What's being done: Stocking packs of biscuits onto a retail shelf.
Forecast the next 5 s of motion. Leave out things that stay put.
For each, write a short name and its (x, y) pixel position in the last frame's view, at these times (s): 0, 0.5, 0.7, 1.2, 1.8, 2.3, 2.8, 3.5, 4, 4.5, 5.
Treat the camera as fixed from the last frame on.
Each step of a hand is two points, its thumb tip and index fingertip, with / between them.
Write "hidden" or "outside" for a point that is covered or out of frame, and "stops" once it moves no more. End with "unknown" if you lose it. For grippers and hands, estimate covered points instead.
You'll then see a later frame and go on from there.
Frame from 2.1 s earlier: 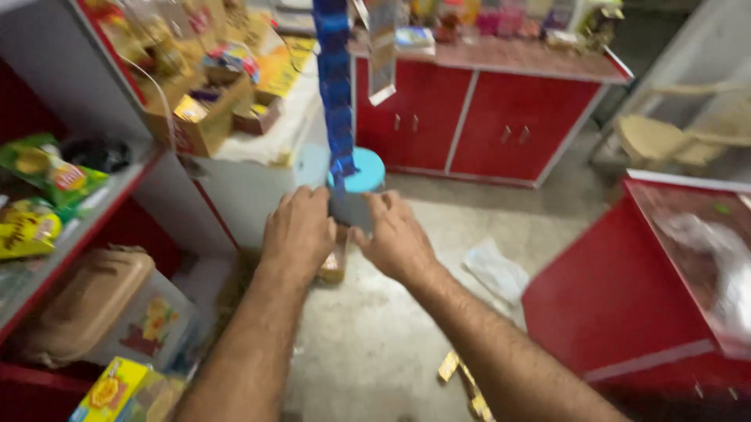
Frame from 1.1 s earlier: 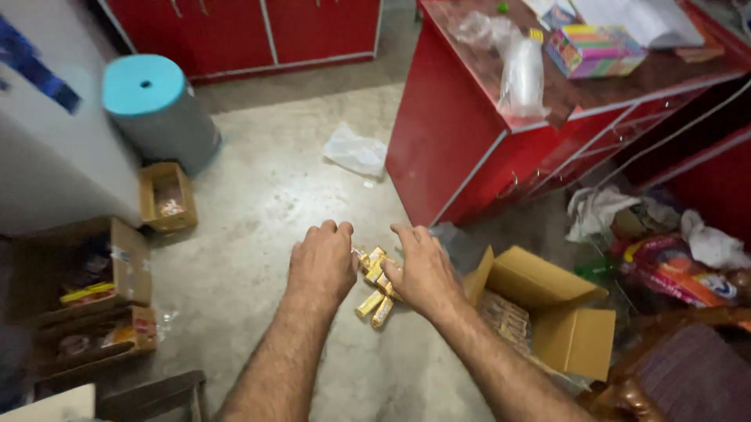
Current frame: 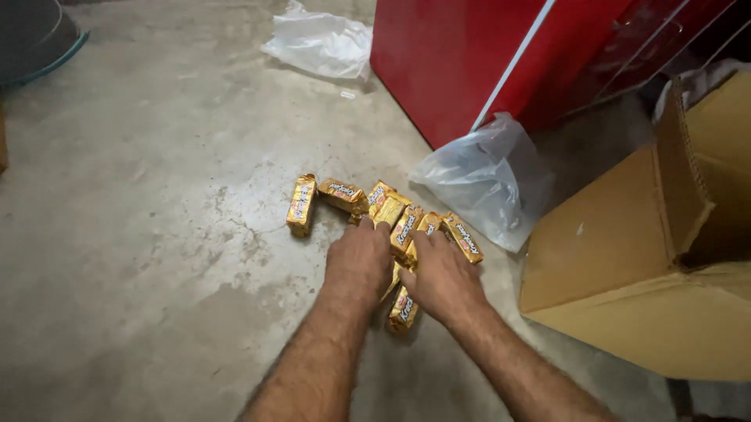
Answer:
bunch of gold Krackjack biscuit packs: (401, 304) (401, 304) (401, 304) (389, 286) (395, 281) (390, 261) (388, 248) (384, 249) (370, 253) (364, 241) (359, 215)
left hand: (379, 255)/(381, 241) (384, 267)/(376, 243) (381, 265)/(374, 241) (385, 267)/(377, 246) (384, 276)/(377, 247) (391, 276)/(370, 244) (386, 247)/(351, 240) (366, 224)/(350, 226) (365, 206)/(330, 223) (363, 205)/(330, 224) (366, 193)/(346, 211)
right hand: (404, 274)/(416, 235) (390, 265)/(407, 232) (390, 259)/(402, 227) (394, 267)/(397, 229) (401, 272)/(398, 248) (396, 276)/(403, 239) (386, 267)/(417, 208) (396, 227)/(389, 227) (378, 225)/(378, 212) (365, 268)/(386, 208) (375, 253)/(388, 214)

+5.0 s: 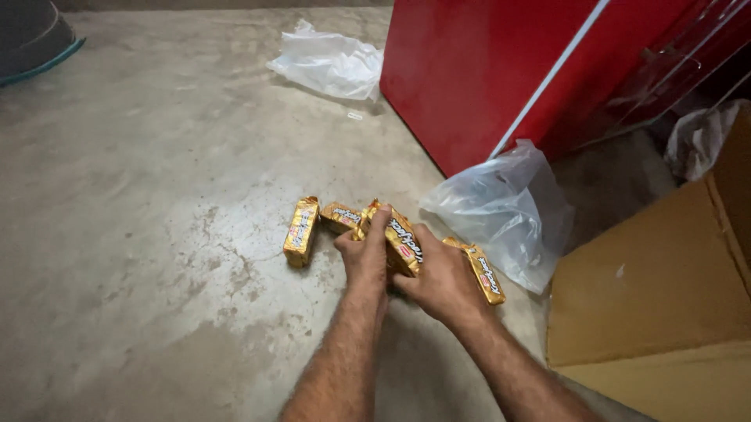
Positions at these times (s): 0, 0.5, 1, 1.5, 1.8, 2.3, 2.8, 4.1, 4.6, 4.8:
bunch of gold Krackjack biscuit packs: (397, 243) (396, 220) (407, 199) (400, 240) (444, 233) hidden hidden hidden hidden hidden
left hand: (384, 209)/(358, 228) (382, 196)/(363, 214) (388, 190)/(362, 197) (368, 183)/(357, 204) (439, 81)/(386, 152) unknown
right hand: (394, 279)/(410, 234) (391, 244)/(408, 217) (403, 203)/(433, 159) (435, 235)/(434, 202) (521, 225)/(486, 125) unknown

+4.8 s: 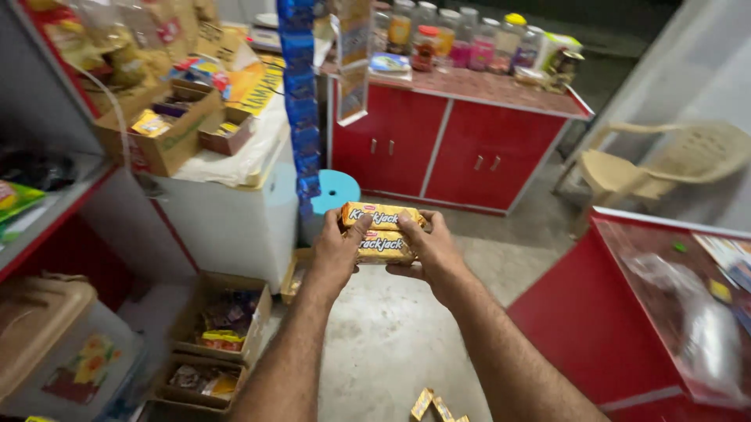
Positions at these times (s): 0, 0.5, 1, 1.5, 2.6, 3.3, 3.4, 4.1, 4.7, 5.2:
bunch of gold Krackjack biscuit packs: (381, 232) (314, 197) (126, 166) outside outside outside outside outside outside outside
left hand: (370, 216)/(349, 211) (290, 181)/(269, 183) (82, 154)/(61, 156) outside outside outside outside outside outside outside
right hand: (404, 215)/(411, 218) (334, 178)/(337, 169) (144, 174)/(157, 136) outside outside outside outside outside outside outside

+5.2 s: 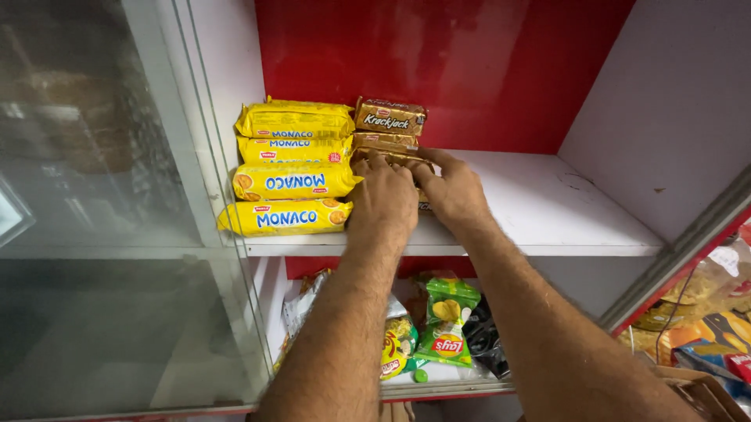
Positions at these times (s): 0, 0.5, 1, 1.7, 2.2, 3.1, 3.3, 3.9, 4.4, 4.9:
bunch of gold Krackjack biscuit packs: (405, 170) (400, 160) (398, 159) (398, 157) (397, 151) (396, 150) (396, 151) (397, 154) (403, 153) (409, 155)
left hand: (397, 188)/(391, 174) (395, 165)/(381, 163) (396, 164)/(376, 152) (393, 164)/(372, 152) (398, 157)/(366, 139) (404, 155)/(383, 159) (404, 152)/(384, 152) (411, 167)/(398, 155) (397, 173)/(392, 149) (399, 167)/(393, 153)
right hand: (417, 164)/(422, 151) (414, 162)/(423, 151) (410, 164)/(419, 150) (409, 158)/(427, 147) (411, 155)/(415, 150) (414, 146)/(426, 173) (414, 142)/(430, 171) (426, 151)/(437, 157) (415, 156)/(417, 160) (407, 163)/(417, 158)

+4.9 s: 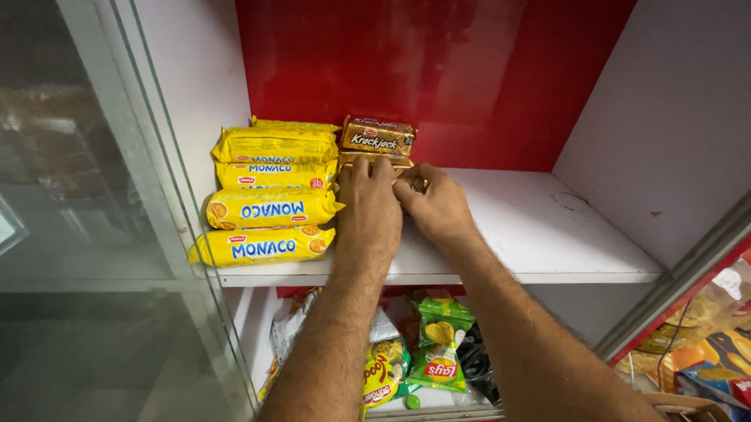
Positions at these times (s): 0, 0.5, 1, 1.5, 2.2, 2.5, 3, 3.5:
bunch of gold Krackjack biscuit packs: (399, 177) (401, 182) (399, 176) (405, 142) (404, 107) (398, 107) (384, 102) (380, 110)
left hand: (389, 188)/(383, 174) (387, 187)/(386, 170) (407, 182)/(382, 151) (395, 156)/(381, 117) (378, 112)/(375, 73) (384, 129)/(371, 79) (359, 112)/(352, 77) (354, 104)/(345, 85)
right hand: (397, 185)/(408, 179) (400, 197)/(411, 183) (423, 168)/(423, 162) (419, 142)/(436, 117) (414, 114)/(424, 82) (397, 122)/(411, 83) (392, 110)/(399, 77) (391, 109)/(395, 86)

